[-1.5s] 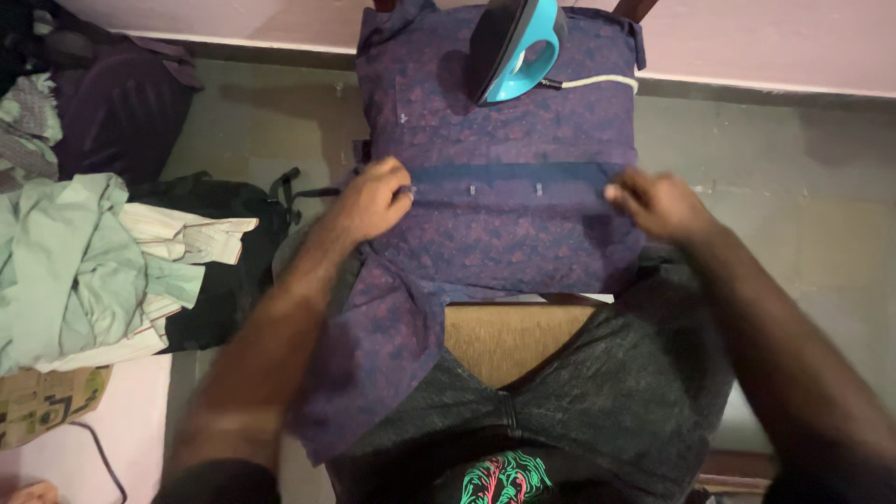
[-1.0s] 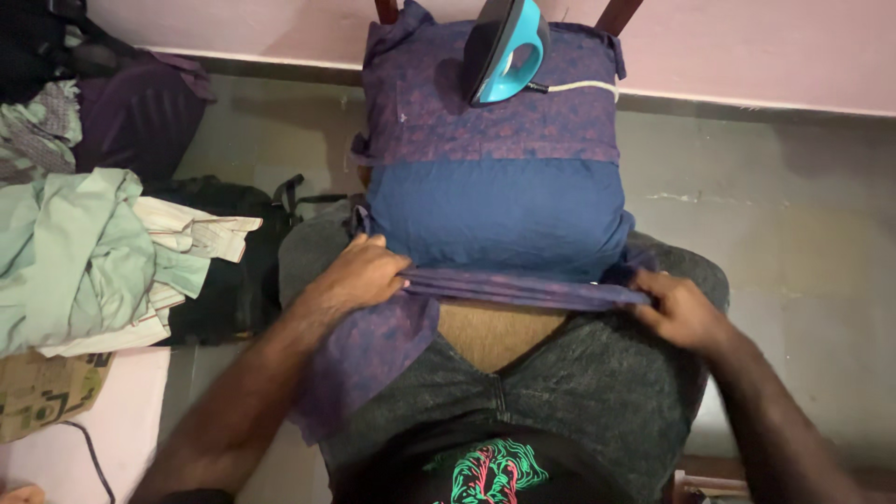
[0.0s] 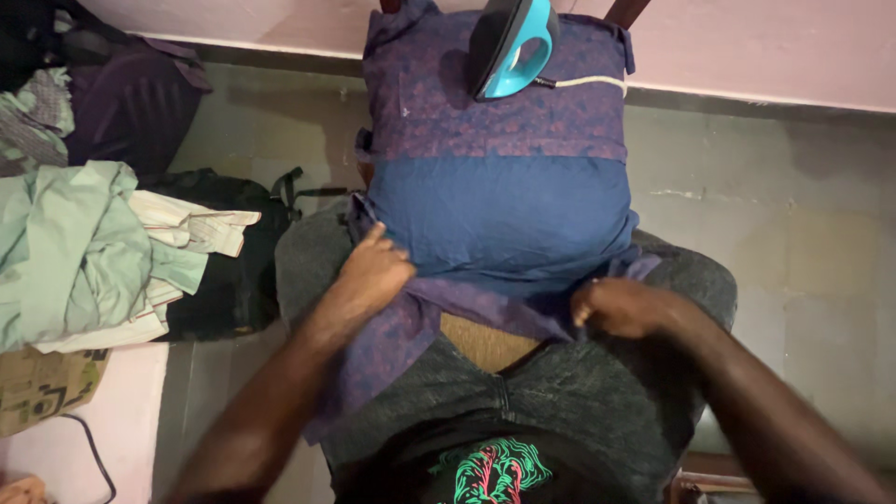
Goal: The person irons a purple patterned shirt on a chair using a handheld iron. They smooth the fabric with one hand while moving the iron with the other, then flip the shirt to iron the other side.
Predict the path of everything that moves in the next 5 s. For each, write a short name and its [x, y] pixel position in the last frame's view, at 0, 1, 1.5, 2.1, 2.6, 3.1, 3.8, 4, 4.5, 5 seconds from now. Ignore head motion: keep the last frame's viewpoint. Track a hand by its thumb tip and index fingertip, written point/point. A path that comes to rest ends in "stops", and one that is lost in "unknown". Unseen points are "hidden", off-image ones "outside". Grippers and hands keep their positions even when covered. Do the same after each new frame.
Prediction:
left hand: [404, 276]/[408, 276] [505, 311]/[496, 282] [505, 313]/[497, 288] [507, 315]/[499, 282] [504, 286]/[473, 285] [461, 234]/[454, 195] [459, 234]/[438, 183] stops
right hand: [599, 323]/[576, 324] [581, 264]/[594, 266] [638, 255]/[645, 253] [620, 262]/[622, 263] [598, 274]/[614, 274] [558, 194]/[578, 154] [597, 172]/[603, 167] [579, 179]/[595, 153] [589, 156]/[599, 140] [621, 81]/[640, 66]

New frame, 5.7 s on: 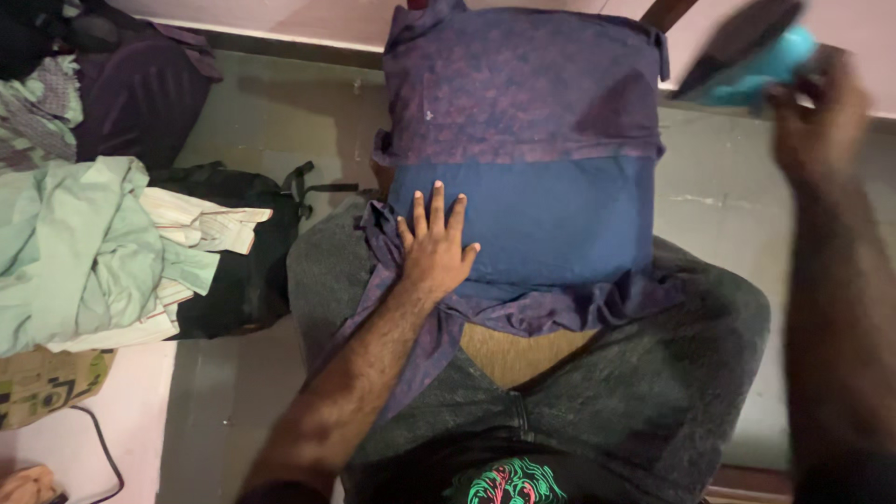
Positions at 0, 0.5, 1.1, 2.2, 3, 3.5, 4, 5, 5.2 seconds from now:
purple patterned shirt with blue inside: [518, 189] [518, 189] [518, 189] [520, 163] [518, 162] [521, 165] [523, 165] [526, 164] [515, 150]
teal and black iron: [753, 59] [585, 201] [536, 214] [540, 234] stops
left hand: [476, 250]/[460, 197] [469, 205]/[471, 172] [464, 206]/[457, 165] [429, 22]/[425, 28] [479, 72]/[467, 49] unknown
right hand: [773, 93]/[795, 77] [607, 229]/[608, 205] [567, 241]/[565, 195] [634, 7]/[640, 6] [599, 63]/[612, 33] [640, 47]/[644, 44] [652, 80]/[653, 61] [652, 95]/[666, 85] [625, 202]/[616, 151]

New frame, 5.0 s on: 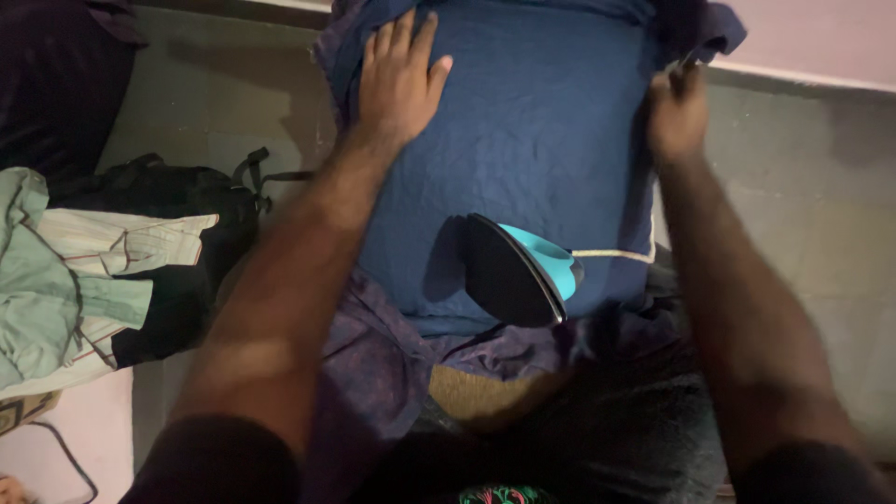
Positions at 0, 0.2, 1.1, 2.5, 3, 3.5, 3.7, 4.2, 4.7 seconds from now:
purple patterned shirt with blue inside: [504, 175] [481, 181] stops
teal and black iron: [521, 269] [521, 269] [486, 256] [504, 208] [493, 249] [640, 142] [624, 154] [514, 248] [526, 228]
left hand: [448, 60]/[431, 13] [441, 146]/[432, 95] [378, 228]/[367, 188] [396, 217]/[386, 182] [415, 224]/[413, 181] [426, 266]/[410, 181] [426, 267]/[406, 178] [421, 269]/[401, 175] [424, 269]/[397, 172]
right hand: [660, 79]/[677, 62] [620, 234]/[612, 179] [479, 304]/[488, 276] [499, 226]/[521, 198] [481, 286]/[500, 254] [659, 123]/[689, 113] [638, 140]/[669, 128] [504, 291]/[525, 259] [523, 256]/[546, 222]

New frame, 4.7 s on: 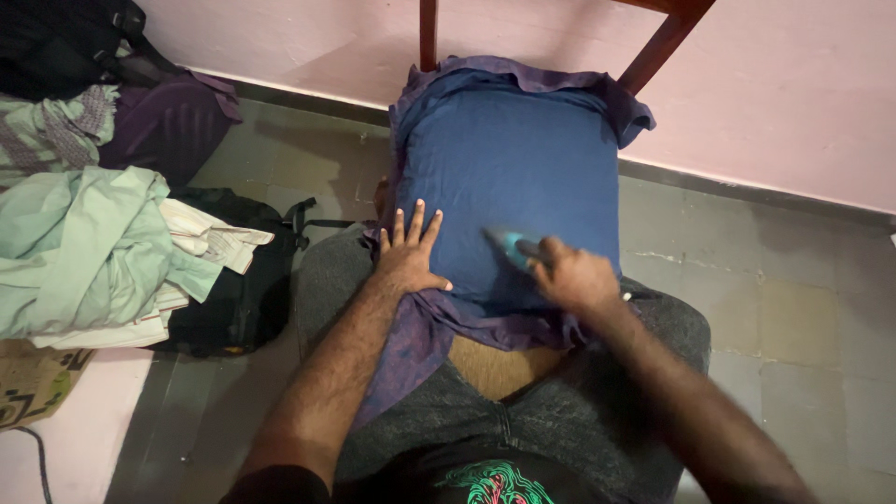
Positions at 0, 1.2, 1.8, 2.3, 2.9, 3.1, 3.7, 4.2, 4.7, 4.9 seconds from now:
teal and black iron: [532, 260] [512, 276] [573, 210] [575, 204] [502, 255] [495, 258] [521, 204] [552, 169] [483, 228] [473, 243]
left hand: [448, 292]/[437, 212] [448, 291]/[435, 209] [449, 291]/[437, 211] [447, 291]/[436, 211] [448, 290]/[436, 210] [447, 291]/[436, 210] [447, 287]/[436, 209] [440, 241]/[432, 203] [414, 229]/[412, 203] [402, 226]/[408, 208]
right hand: [533, 262]/[549, 246] [505, 294]/[513, 265] [575, 189]/[600, 183] [573, 186]/[592, 176] [509, 262]/[516, 237] [500, 269]/[511, 246] [524, 184]/[538, 174] [552, 145]/[572, 136] [486, 231]/[492, 208] [470, 258]/[470, 228]

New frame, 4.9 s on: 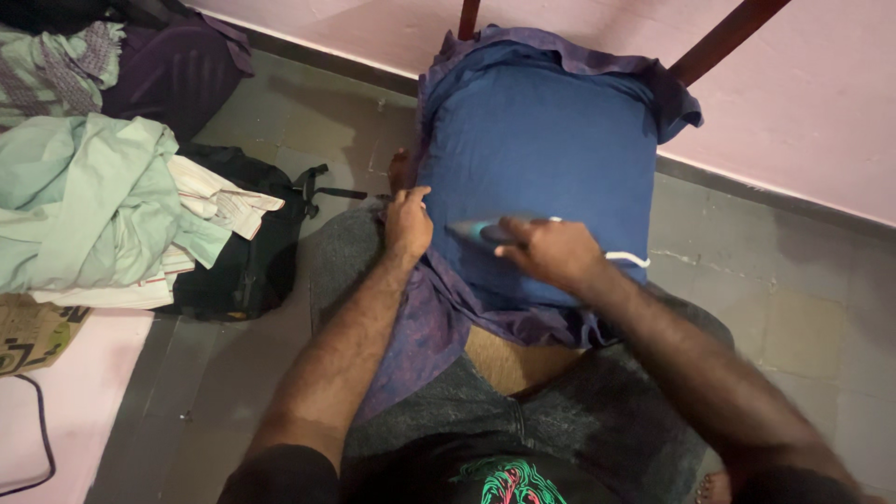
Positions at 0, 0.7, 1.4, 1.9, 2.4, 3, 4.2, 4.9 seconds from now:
teal and black iron: [501, 237] [513, 178] [486, 210] [485, 258] [515, 163] [527, 162] [505, 105] [504, 120]
left hand: [420, 207]/[427, 188] [416, 205]/[428, 197] [418, 205]/[427, 199] [419, 202]/[423, 198] [430, 212]/[430, 197] [458, 227]/[455, 190] [464, 232]/[456, 185] [455, 217]/[442, 178]
right hand: [497, 253]/[498, 220] [517, 162]/[529, 151] [491, 208]/[489, 191] [475, 270]/[479, 241] [517, 136]/[538, 131] [525, 140]/[541, 130] [497, 72]/[515, 69] [497, 94]/[510, 86]

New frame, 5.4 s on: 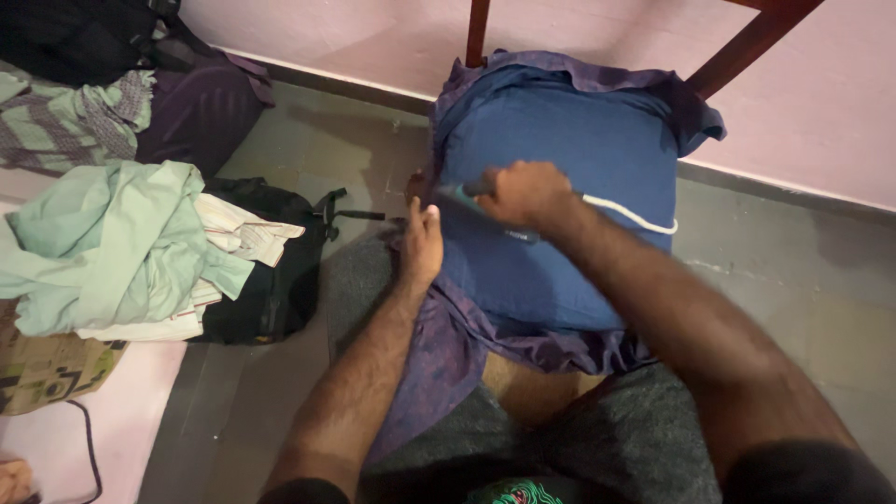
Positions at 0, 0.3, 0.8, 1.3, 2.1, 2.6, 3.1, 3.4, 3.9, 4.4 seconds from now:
teal and black iron: [487, 206] [479, 254] [485, 290] [552, 216] [526, 247] [506, 275] [563, 210] [558, 203] [552, 209] [516, 262]
left hand: [432, 210]/[415, 199] [409, 207]/[412, 193] [435, 216]/[438, 202] [467, 251]/[455, 215] [455, 241]/[441, 209] [438, 236]/[424, 212] [483, 242]/[483, 208] [517, 247]/[514, 208] [482, 212]/[469, 179] [452, 208]/[446, 182]
right hand: [479, 202]/[487, 189] [469, 262]/[481, 243] [467, 304]/[483, 279] [551, 191]/[570, 188] [522, 240]/[540, 228] [501, 281]/[521, 266] [561, 184]/[584, 183] [560, 180]/[583, 179] [556, 186]/[575, 185] [517, 269]/[532, 252]

